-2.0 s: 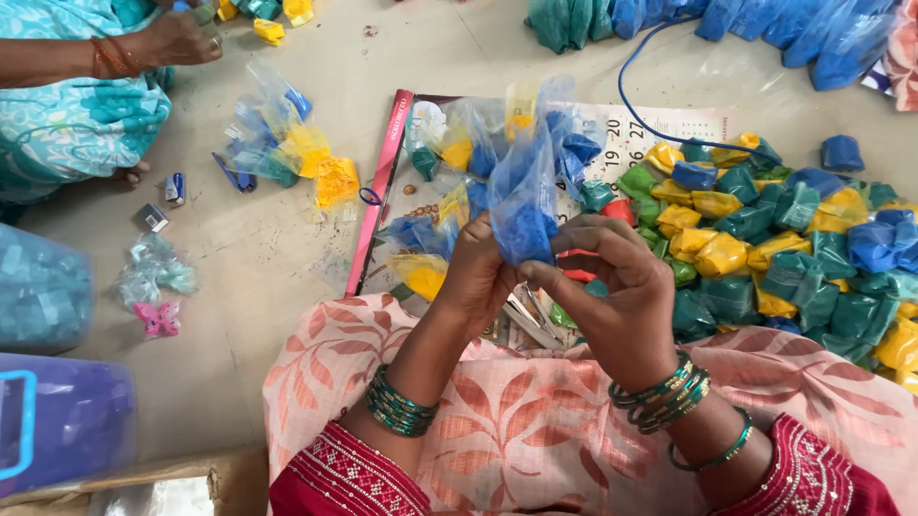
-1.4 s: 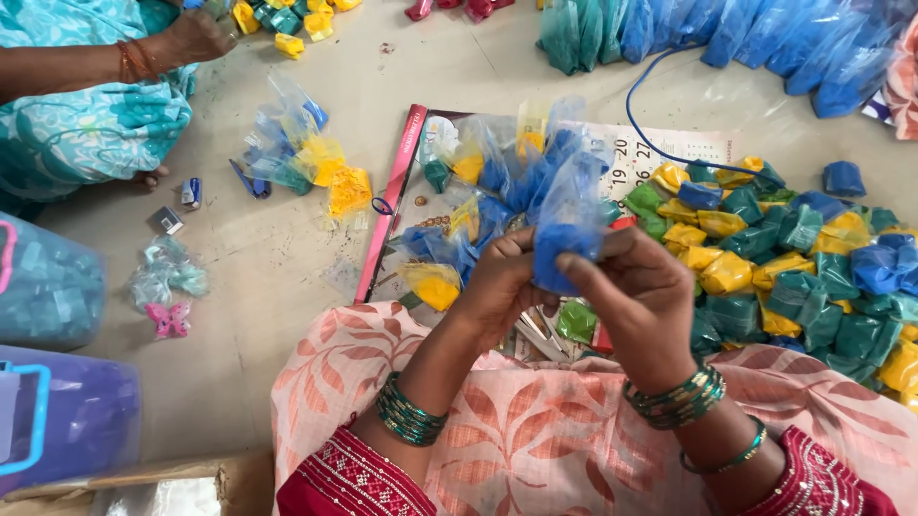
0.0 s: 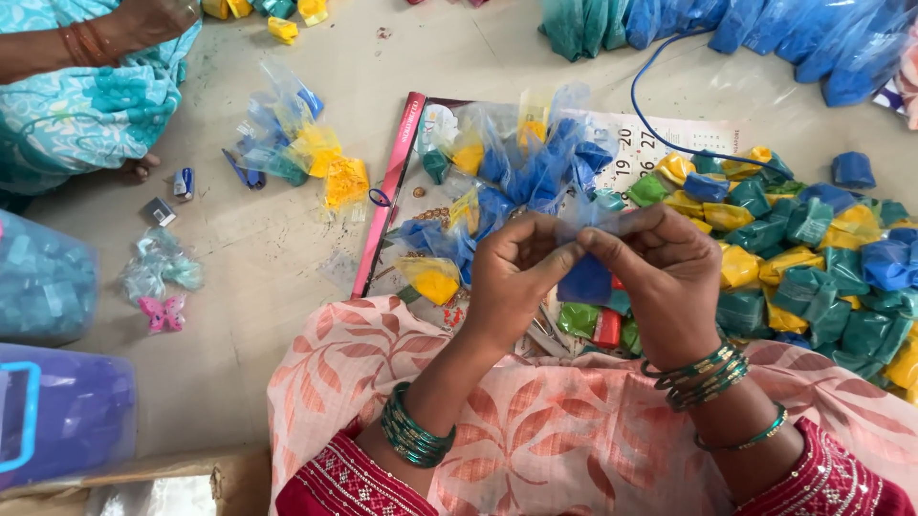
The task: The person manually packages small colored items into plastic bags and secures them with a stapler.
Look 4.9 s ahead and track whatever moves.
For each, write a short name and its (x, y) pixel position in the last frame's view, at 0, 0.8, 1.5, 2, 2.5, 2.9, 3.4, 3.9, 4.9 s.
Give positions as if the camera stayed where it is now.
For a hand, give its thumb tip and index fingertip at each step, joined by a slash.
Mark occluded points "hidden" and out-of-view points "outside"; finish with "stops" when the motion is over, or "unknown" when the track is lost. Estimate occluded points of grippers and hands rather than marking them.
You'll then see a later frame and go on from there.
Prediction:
small plastic bag of blue powder: (585, 272) (566, 271) (553, 267) (546, 275) (550, 269) (548, 272) (546, 277) (547, 255) (564, 282)
left hand: (576, 249)/(573, 240) (561, 250)/(561, 246) (514, 225)/(512, 214) (518, 229)/(517, 220) (518, 228)/(518, 219) (520, 230)/(520, 219) (533, 232)/(535, 222) (566, 264)/(538, 236) (558, 245)/(554, 206)
right hand: (595, 239)/(607, 238) (588, 247)/(594, 217) (566, 255)/(567, 249) (561, 263)/(564, 259) (563, 262)/(562, 264) (564, 260)/(565, 262) (564, 269)/(562, 270) (594, 230)/(598, 220) (584, 244)/(593, 255)

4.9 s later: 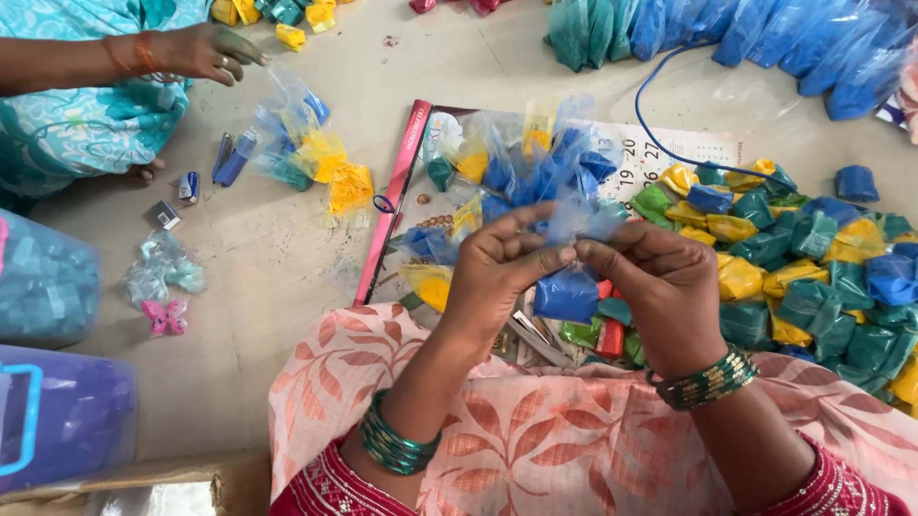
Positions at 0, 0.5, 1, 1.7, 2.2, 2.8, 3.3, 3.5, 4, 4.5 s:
small plastic bag of blue powder: (567, 290) (572, 289) (571, 282) (566, 280) (568, 284) (560, 277) stops
left hand: (561, 252)/(558, 213) (546, 240)/(560, 250) (546, 236)/(556, 217) (545, 242)/(559, 230) (555, 251)/(558, 240) (556, 252)/(564, 245) (543, 246)/(553, 250) (532, 245)/(540, 254) (545, 251)/(549, 252) (558, 265)/(555, 252)
right hand: (587, 251)/(597, 263) (611, 242)/(597, 235) (596, 254)/(601, 230) (594, 250)/(583, 238) (594, 257)/(579, 249) (585, 254)/(583, 242) (585, 255)/(578, 239) (587, 262)/(576, 246) (593, 283)/(571, 252) (588, 267)/(577, 252)

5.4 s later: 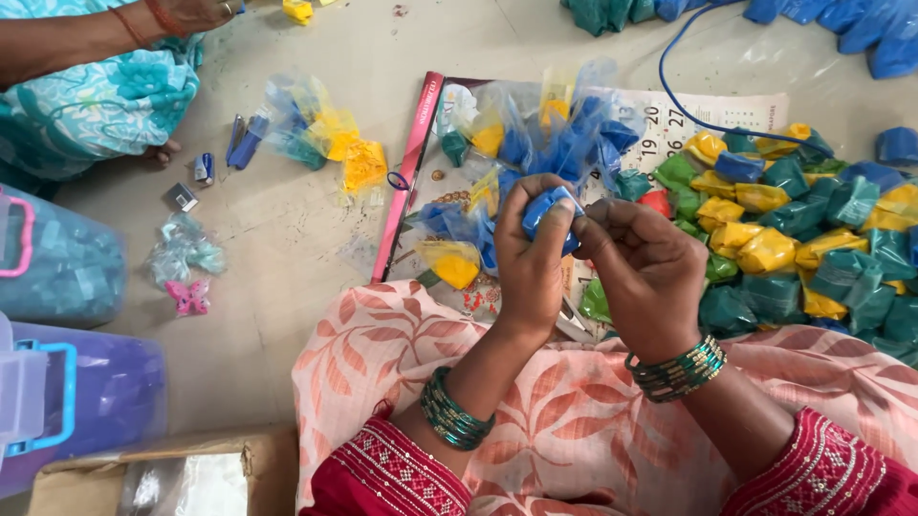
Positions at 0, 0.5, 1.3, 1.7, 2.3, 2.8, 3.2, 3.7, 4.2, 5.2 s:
small plastic bag of blue powder: (551, 218) (525, 221) (544, 245) (586, 241) (572, 227) (580, 217) (569, 217) (534, 225) (604, 212) outside
silver metal stapler: (571, 321) (571, 321) (602, 281) (613, 278) (605, 274) (619, 259) (600, 261) (555, 308) (558, 316) (558, 316)
left hand: (561, 204)/(562, 192) (538, 193)/(537, 183) (562, 236)/(562, 220) (579, 249)/(578, 235) (581, 250)/(580, 218) (581, 241)/(582, 220) (567, 209)/(555, 204) (518, 189)/(533, 200) (548, 209)/(572, 216) (548, 203)/(575, 204)
right hand: (584, 229)/(586, 212) (584, 260)/(577, 253) (602, 312)/(579, 255) (602, 312)/(588, 257) (590, 302)/(581, 259) (597, 280)/(597, 243) (581, 278)/(594, 236) (545, 315)/(570, 288) (621, 220)/(620, 227) (645, 186)/(627, 161)

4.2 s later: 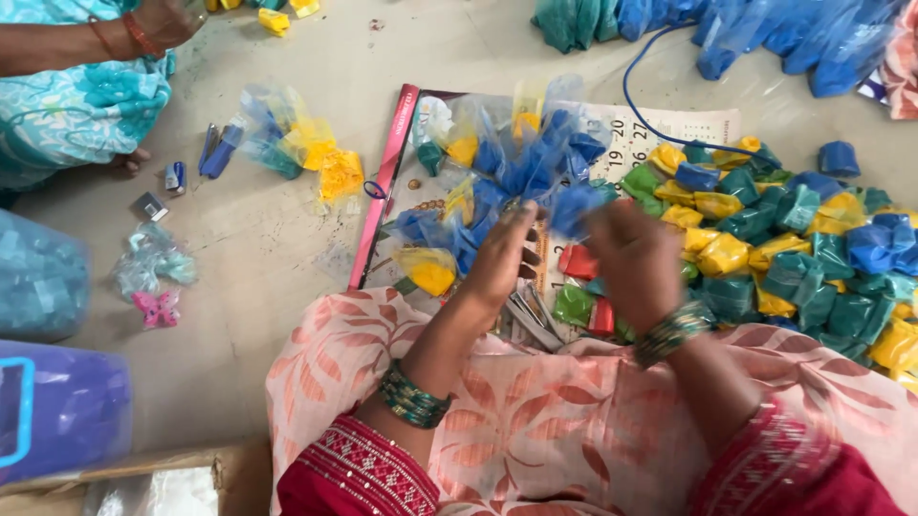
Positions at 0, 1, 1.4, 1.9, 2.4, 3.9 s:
small plastic bag of blue powder: (577, 209) (880, 185) stops
small plastic bag of blue powder with printed label: hidden (554, 203) (548, 219) (574, 218) (578, 225) (597, 215)
left hand: (524, 210)/(548, 217) (524, 204)/(550, 206) (536, 214)/(543, 194) (550, 216)/(563, 195) (546, 233)/(546, 213) (575, 254)/(587, 233)
right hand: (594, 220)/(592, 227) (614, 185)/(597, 162) (605, 202)/(623, 171) (615, 179)/(622, 168) (607, 187)/(616, 170) (666, 194)/(663, 179)

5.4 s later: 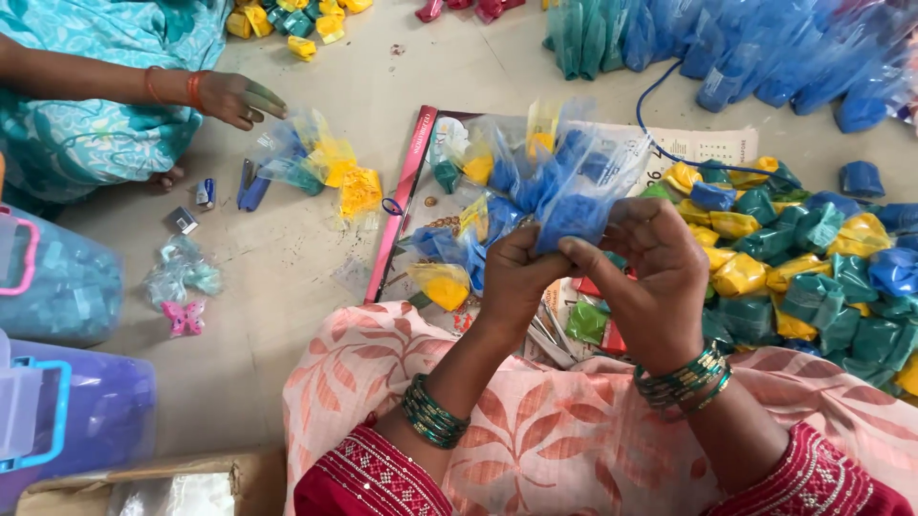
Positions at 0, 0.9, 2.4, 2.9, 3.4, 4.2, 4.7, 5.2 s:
small plastic bag of blue powder with printed label: (577, 215) (566, 216) (592, 233) (600, 225) (608, 231) (599, 225) (588, 244) (578, 242)
left hand: (569, 253)/(572, 239) (572, 252)/(581, 240) (572, 265)/(578, 247) (577, 262)/(566, 235) (587, 266)/(575, 242) (572, 248)/(557, 236) (573, 241)/(564, 233) (567, 241)/(551, 234)
right hand: (571, 249)/(603, 225) (577, 256)/(603, 222) (557, 281)/(568, 232) (578, 260)/(579, 234) (582, 269)/(579, 260) (581, 268)/(569, 268) (565, 285)/(557, 287) (558, 289)/(548, 291)

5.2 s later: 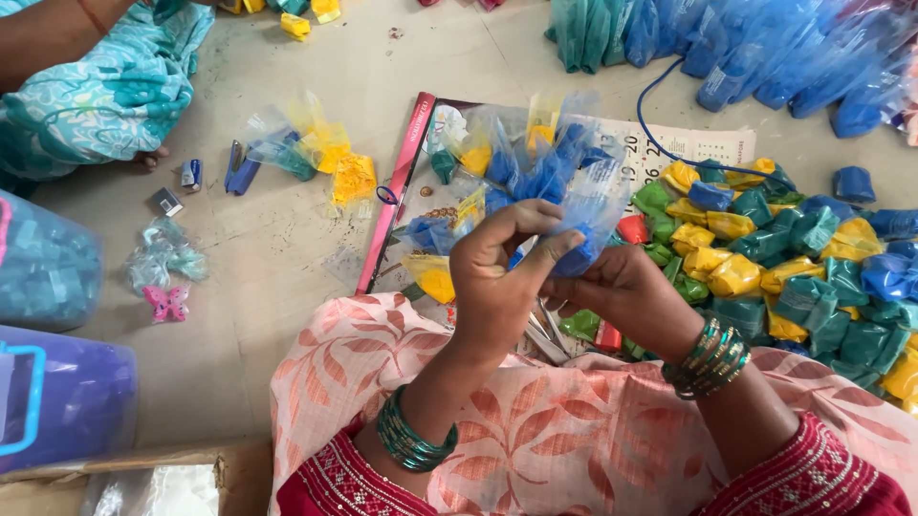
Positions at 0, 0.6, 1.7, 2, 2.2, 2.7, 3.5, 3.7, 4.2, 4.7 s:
small plastic bag of blue powder with printed label: (581, 241) (550, 239) (581, 255) (564, 270) (564, 265) (560, 269) (556, 274) (553, 272) (557, 269) (550, 273)
left hand: (572, 240)/(556, 232) (543, 221)/(520, 225) (573, 244)/(559, 239) (569, 244)/(553, 236) (568, 241)/(552, 235) (565, 245)/(565, 246) (523, 237)/(520, 217) (521, 230)/(520, 211) (525, 230)/(525, 211) (523, 233)/(525, 218)
right hand: (558, 288)/(547, 289) (569, 274)/(581, 226) (603, 222)/(614, 212) (600, 230)/(611, 213) (601, 230)/(611, 219) (608, 228)/(620, 217) (565, 251)/(573, 240) (563, 252)/(569, 244) (565, 253)/(571, 246) (560, 263)/(565, 256)

